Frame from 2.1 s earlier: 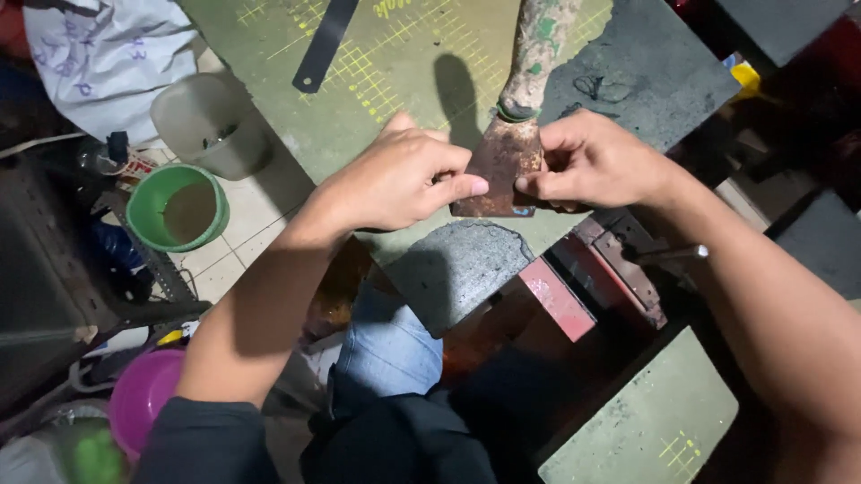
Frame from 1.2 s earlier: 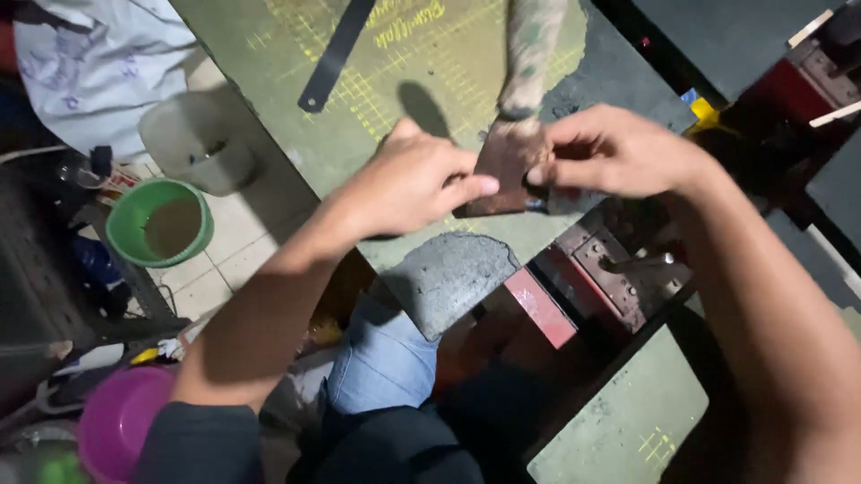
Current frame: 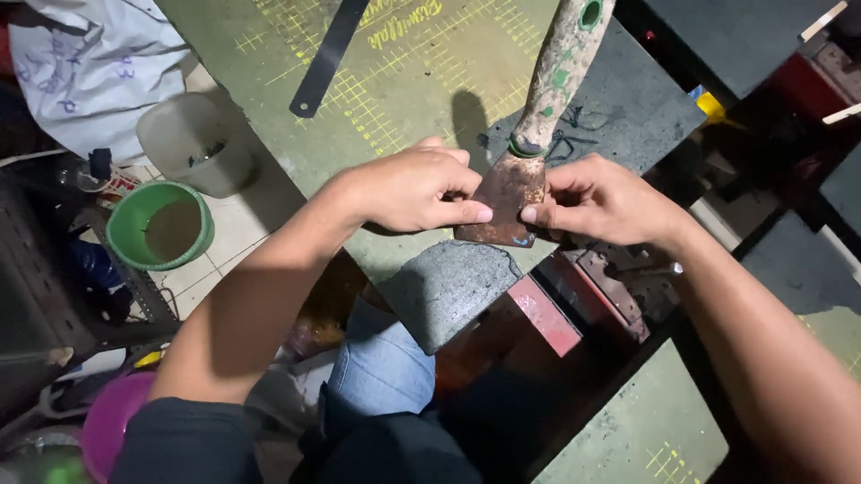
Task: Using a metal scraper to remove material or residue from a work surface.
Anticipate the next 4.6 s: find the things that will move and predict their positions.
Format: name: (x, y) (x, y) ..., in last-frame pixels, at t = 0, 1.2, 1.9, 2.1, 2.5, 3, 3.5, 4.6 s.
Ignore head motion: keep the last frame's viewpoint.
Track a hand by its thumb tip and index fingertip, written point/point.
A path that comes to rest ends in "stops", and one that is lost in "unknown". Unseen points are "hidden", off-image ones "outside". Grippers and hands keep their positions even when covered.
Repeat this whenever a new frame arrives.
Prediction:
rusty metal scraper with paint-stained green handle: (527, 147) (537, 117) (507, 141) (507, 140) (504, 137) (503, 144) (531, 128) (646, 209)
left hand: (488, 215)/(456, 220) (488, 191)/(454, 200) (470, 213)/(438, 216) (472, 214)/(437, 217) (468, 205)/(434, 217) (464, 218)/(429, 221) (476, 206)/(436, 222) (499, 314)/(512, 253)
right hand: (523, 215)/(548, 227) (530, 197)/(545, 213) (511, 211)/(539, 222) (510, 210)/(538, 223) (508, 207)/(534, 219) (507, 213)/(534, 223) (534, 206)/(534, 206) (684, 194)/(669, 192)

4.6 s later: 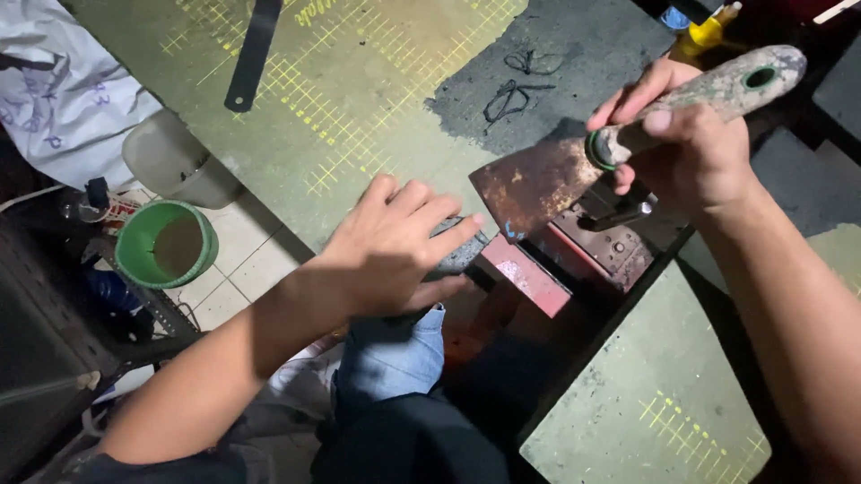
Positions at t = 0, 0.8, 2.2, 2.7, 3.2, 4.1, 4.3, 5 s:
rusty metal scraper with paint-stained green handle: (605, 148) (599, 164) (585, 168) (586, 156) (578, 151) (585, 84) (552, 65) (553, 111)
left hand: (471, 282)/(476, 217) (474, 296)/(474, 244) (498, 196)/(491, 203) (498, 192)/(491, 195) (489, 187)/(479, 190) (492, 157)/(495, 163) (488, 158)/(479, 161) (491, 187)/(473, 190)
right hand: (643, 124)/(628, 124) (622, 124)/(616, 135) (626, 125)/(608, 131) (615, 128)/(604, 126) (601, 117)/(585, 120) (725, 39)/(654, 22) (591, 110)/(568, 77) (522, 184)/(529, 199)

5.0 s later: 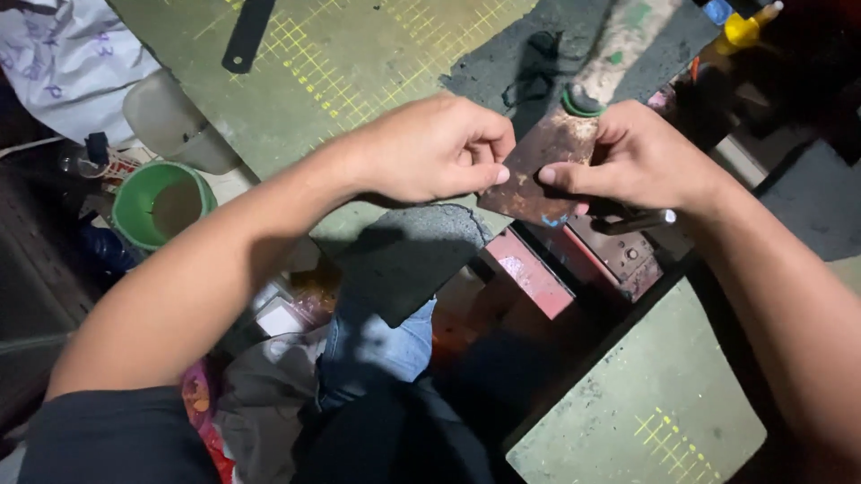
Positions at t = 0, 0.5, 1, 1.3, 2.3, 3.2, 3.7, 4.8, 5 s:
rusty metal scraper with paint-stained green handle: (583, 101) (590, 121) (587, 122) (585, 126) (581, 121) (603, 116) (587, 135) (618, 76) (636, 153)
left hand: (506, 179)/(486, 180) (507, 189)/(491, 189) (506, 186)/(499, 190) (504, 189)/(498, 192) (495, 188)/(489, 193) (512, 187)/(509, 193) (503, 199)/(501, 205) (524, 167)/(496, 167) (528, 196)/(509, 193)
right hand: (540, 178)/(545, 195) (536, 191)/(572, 215) (536, 196)/(561, 224) (538, 193)/(564, 218) (537, 186)/(556, 211) (551, 193)/(569, 220) (546, 207)/(568, 230) (574, 186)/(565, 157) (553, 245)/(550, 243)

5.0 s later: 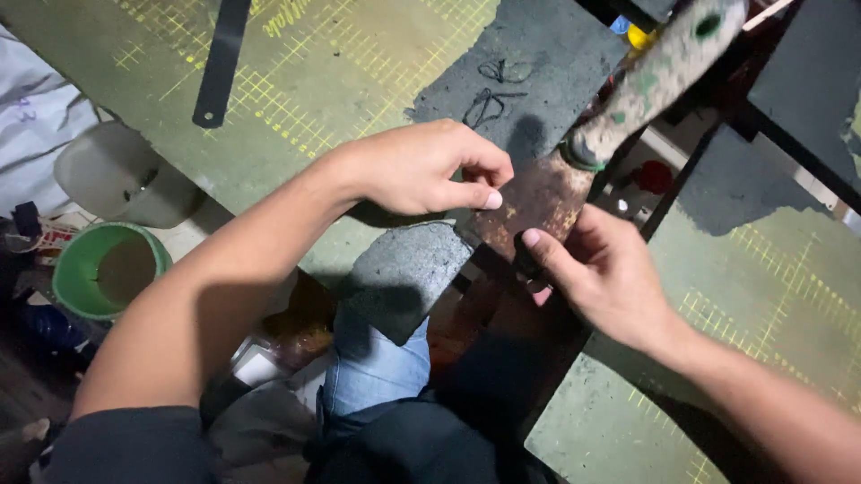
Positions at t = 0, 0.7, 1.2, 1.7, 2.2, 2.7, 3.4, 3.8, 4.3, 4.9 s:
rusty metal scraper with paint-stained green handle: (583, 152) (582, 182) (587, 181) (578, 166) (565, 175) (585, 173) (566, 161) (556, 165) (550, 162) (555, 158)
left hand: (499, 201)/(481, 201) (505, 219)/(494, 221) (503, 214)/(495, 219) (499, 201)/(491, 201) (484, 207)/(471, 212) (497, 211)/(491, 213) (493, 192)/(493, 191) (475, 203)/(485, 198) (468, 195)/(479, 197) (472, 192)/(487, 193)
right hand: (528, 240)/(524, 239) (521, 246)/(522, 263) (517, 245)/(521, 265) (511, 234)/(517, 253) (508, 240)/(505, 266) (515, 246)/(514, 264) (510, 225)/(507, 254) (496, 230)/(499, 264) (495, 225)/(499, 260) (501, 225)/(506, 255)

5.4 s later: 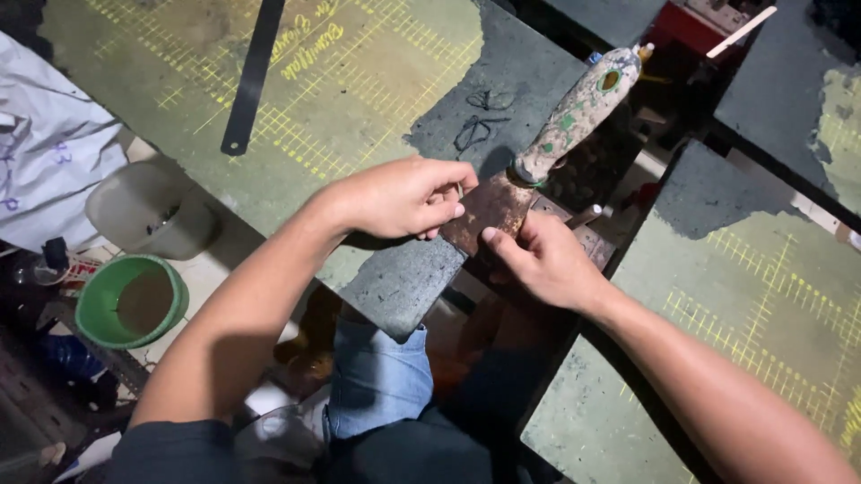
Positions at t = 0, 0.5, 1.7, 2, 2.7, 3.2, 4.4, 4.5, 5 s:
rusty metal scraper with paint-stained green handle: (527, 173) (545, 165) (523, 175) (520, 172) (528, 182) (526, 166) (521, 170) stops
left hand: (456, 208)/(471, 203) (469, 209)/(474, 209) (456, 212)/(466, 215) (458, 207)/(460, 211) (462, 218)/(468, 222) (458, 203)/(464, 205) (454, 210)/(452, 211) stops

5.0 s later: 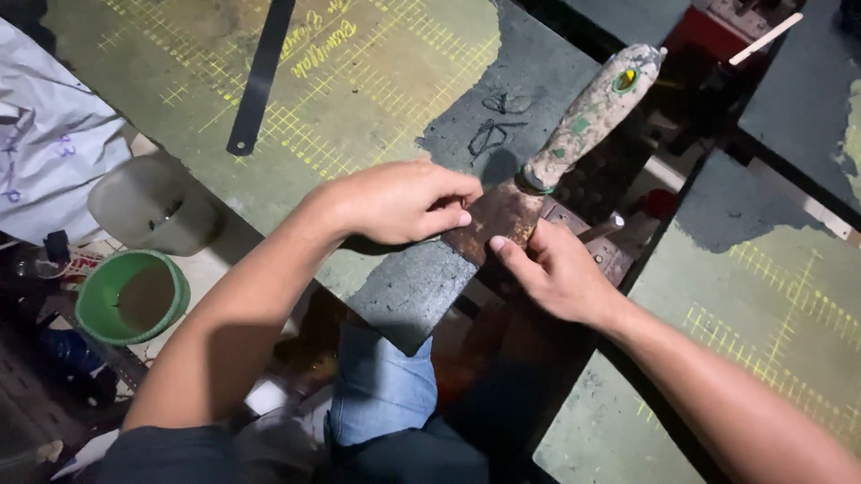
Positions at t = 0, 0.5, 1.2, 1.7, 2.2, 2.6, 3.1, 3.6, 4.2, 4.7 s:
rusty metal scraper with paint-stained green handle: (535, 181) (531, 183) (567, 183) (538, 176) (535, 181) (533, 171) (531, 169) (536, 177) (550, 168) (537, 176)
left hand: (462, 221)/(461, 227) (463, 219)/(461, 225) (490, 221)/(483, 225) (471, 216)/(466, 218) (472, 219)/(469, 221) (471, 221)/(451, 219) (470, 215)/(474, 219) (470, 219)/(473, 222) (472, 205)/(484, 211) (469, 206)/(477, 200)
right hand: (495, 245)/(512, 265) (495, 242)/(514, 262) (518, 249)/(528, 275) (505, 235)/(527, 257) (501, 239)/(528, 255) (499, 238)/(537, 247) (504, 234)/(524, 249) (504, 238)/(528, 258) (506, 231)/(527, 255) (499, 237)/(515, 261)

